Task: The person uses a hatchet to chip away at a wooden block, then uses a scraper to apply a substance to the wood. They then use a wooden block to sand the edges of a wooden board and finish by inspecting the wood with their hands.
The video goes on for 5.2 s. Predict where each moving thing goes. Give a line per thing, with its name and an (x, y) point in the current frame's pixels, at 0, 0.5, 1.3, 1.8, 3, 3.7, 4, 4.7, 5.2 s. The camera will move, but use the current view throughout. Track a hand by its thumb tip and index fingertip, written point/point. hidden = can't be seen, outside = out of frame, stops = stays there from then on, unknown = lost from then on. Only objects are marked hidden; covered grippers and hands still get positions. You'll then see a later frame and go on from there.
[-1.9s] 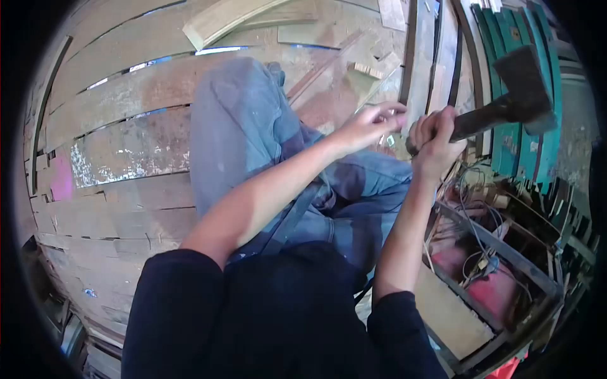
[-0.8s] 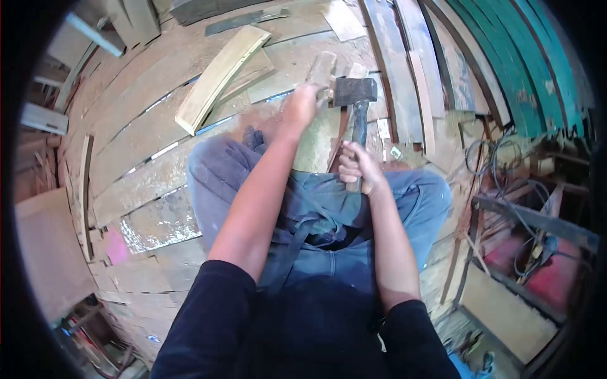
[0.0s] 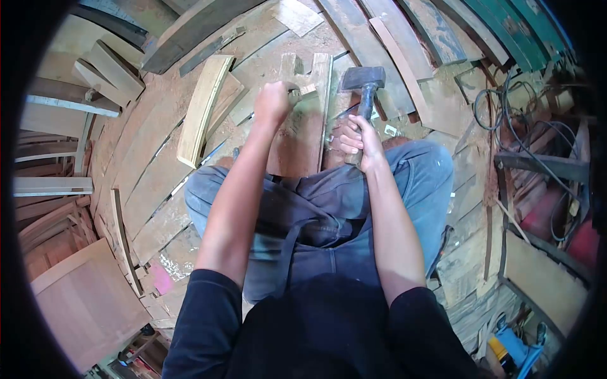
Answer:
dark steel hatchet: (366, 97) (364, 101) (356, 102) (354, 101) (303, 109) (298, 114) (304, 110) (288, 118) (305, 106)
small wooden block: (303, 90) (306, 93) (308, 99) (309, 101) (287, 105) (285, 108) (287, 104) hidden hidden
left hand: (298, 98)/(293, 89) (290, 86)/(286, 70) (301, 104)/(302, 95) (301, 109)/(303, 101) (285, 112)/(284, 101) (284, 114)/(281, 102) (282, 114)/(280, 103) (285, 105)/(286, 95) (293, 104)/(291, 94)
right hand: (352, 115)/(356, 128) (349, 118)/(355, 129) (344, 120)/(350, 130) (342, 120)/(348, 130) (308, 147)/(318, 161) (301, 151)/(312, 166) (310, 152)/(315, 167) (302, 153)/(308, 156) (312, 145)/(313, 158)

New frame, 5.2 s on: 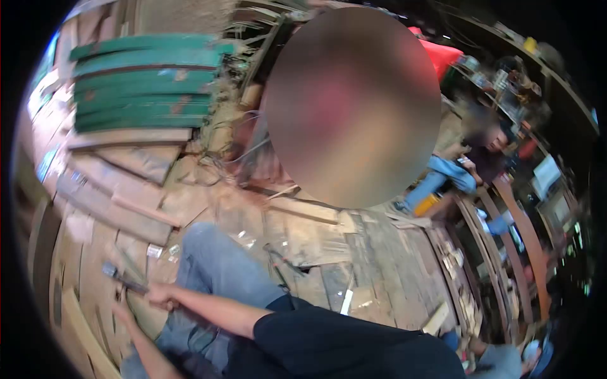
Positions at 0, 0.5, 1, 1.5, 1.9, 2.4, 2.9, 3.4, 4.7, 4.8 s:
dark steel hatchet: (124, 280) (124, 280) (123, 281) (127, 293) (120, 269) (123, 275) (126, 280) (123, 269) (147, 235) (147, 235)
small wooden block: hidden (116, 291) (119, 288) (118, 273) (119, 282) (119, 287) (120, 288) (119, 288) (123, 273) (123, 273)
right hand: (149, 298)/(156, 303) (144, 297)/(153, 296) (144, 300)/(153, 300) (152, 299)/(155, 293) (144, 286)/(149, 283) (146, 293)/(154, 292) (149, 297)/(159, 299) (139, 281)/(147, 283) (150, 255)/(158, 259) (150, 255)/(159, 259)

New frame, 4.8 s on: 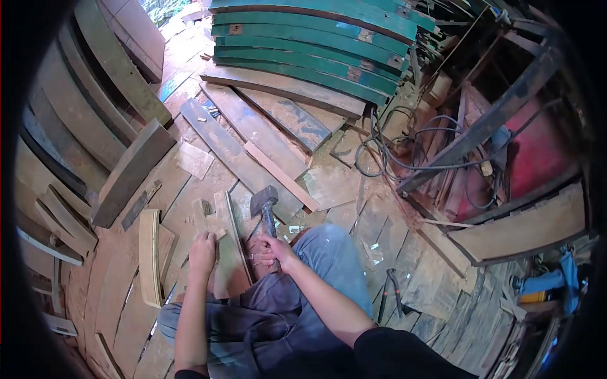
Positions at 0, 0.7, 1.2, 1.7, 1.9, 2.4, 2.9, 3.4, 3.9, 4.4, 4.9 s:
dark steel hatchet: (267, 213) (264, 216) (260, 215) (251, 224) (249, 224) (248, 226) (249, 226) (254, 227) (257, 223) (271, 238) (277, 242)
small wooden block: (219, 234) (214, 233) (215, 234) (213, 238) (214, 239) (212, 242) (214, 246) (210, 244) (217, 241) (217, 247) (218, 251)
right hand: (259, 236)/(268, 245) (258, 238)/(266, 246) (255, 240)/(263, 249) (252, 243)/(262, 251) (251, 242)/(262, 252) (250, 242)/(259, 250) (251, 242)/(260, 250) (254, 240)/(261, 249) (254, 241)/(257, 252) (263, 255)/(271, 267) (269, 254)/(273, 267)

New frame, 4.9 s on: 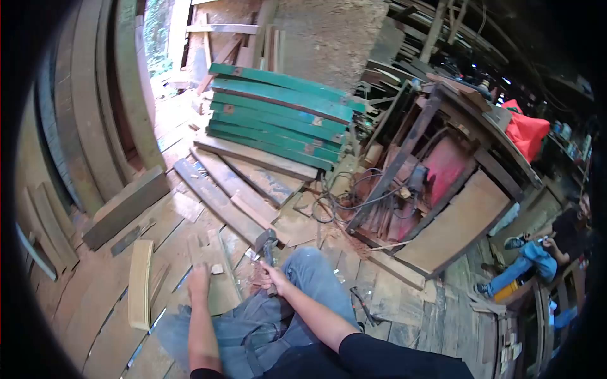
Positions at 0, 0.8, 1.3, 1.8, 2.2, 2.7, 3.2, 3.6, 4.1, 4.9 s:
dark steel hatchet: (267, 251) (310, 204) (393, 271) (375, 248) (266, 258) (223, 260) (217, 264) (215, 264) (218, 258) (214, 261)
small wooden block: (215, 269) (213, 259) (238, 247) (285, 222) (213, 258) (208, 266) stops
left hand: (208, 270)/(204, 266) (209, 256)/(199, 244) (253, 253)/(237, 233) (287, 226)/(274, 207) (214, 263)/(207, 257) (206, 273)/(202, 266) stops
right hand: (262, 261)/(264, 272) (295, 230)/(296, 245) (364, 284)/(363, 302) (346, 279)/(351, 293) (268, 283)/(282, 289) (232, 279)/(242, 281) (228, 283)/(236, 283) stops

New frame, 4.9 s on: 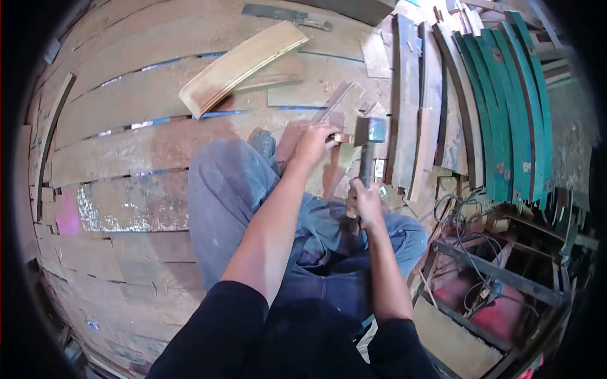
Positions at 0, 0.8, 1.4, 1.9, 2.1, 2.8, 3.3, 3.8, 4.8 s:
dark steel hatchet: (368, 152) (370, 162) (374, 155) (364, 165) (364, 163) (364, 148) (369, 163) (391, 162) (386, 164)
right hand: (352, 178)/(358, 192) (352, 181)/(360, 197) (360, 182)/(368, 197) (352, 195)/(357, 209) (353, 194)/(356, 209) (352, 178)/(359, 191) (355, 184)/(360, 197) (377, 184)/(383, 200) (374, 180)/(378, 197)

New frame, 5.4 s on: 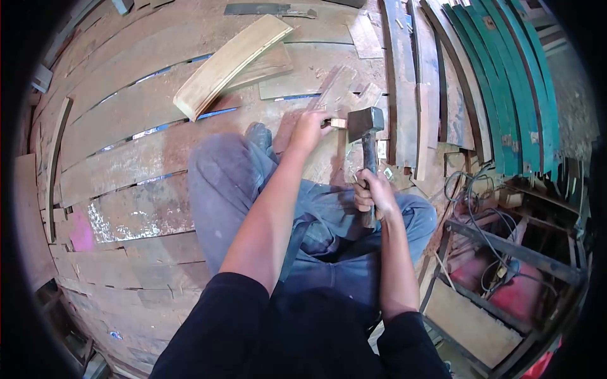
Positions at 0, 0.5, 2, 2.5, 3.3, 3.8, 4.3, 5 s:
dark steel hatchet: (368, 143) (370, 146) (391, 153) (396, 155) (398, 164) (403, 153) (409, 162) (409, 162)
metal scraper: hidden hidden hidden outside outside (220, 334) (414, 284) (420, 233)
left hand: (332, 128)/(336, 116) (332, 128)/(337, 116) (335, 149)/(331, 145) (116, 349)/(109, 333) (187, 374)/outside (121, 273)/(160, 271) (378, 212)/(391, 202) (353, 157)/(369, 149)
right hand: (360, 174)/(368, 185) (365, 166)/(372, 179) (383, 156)/(376, 168) (391, 153)/(387, 170) (384, 154)/(374, 166) (388, 159)/(385, 162) (412, 208)/(408, 180) (410, 233)/(413, 222)

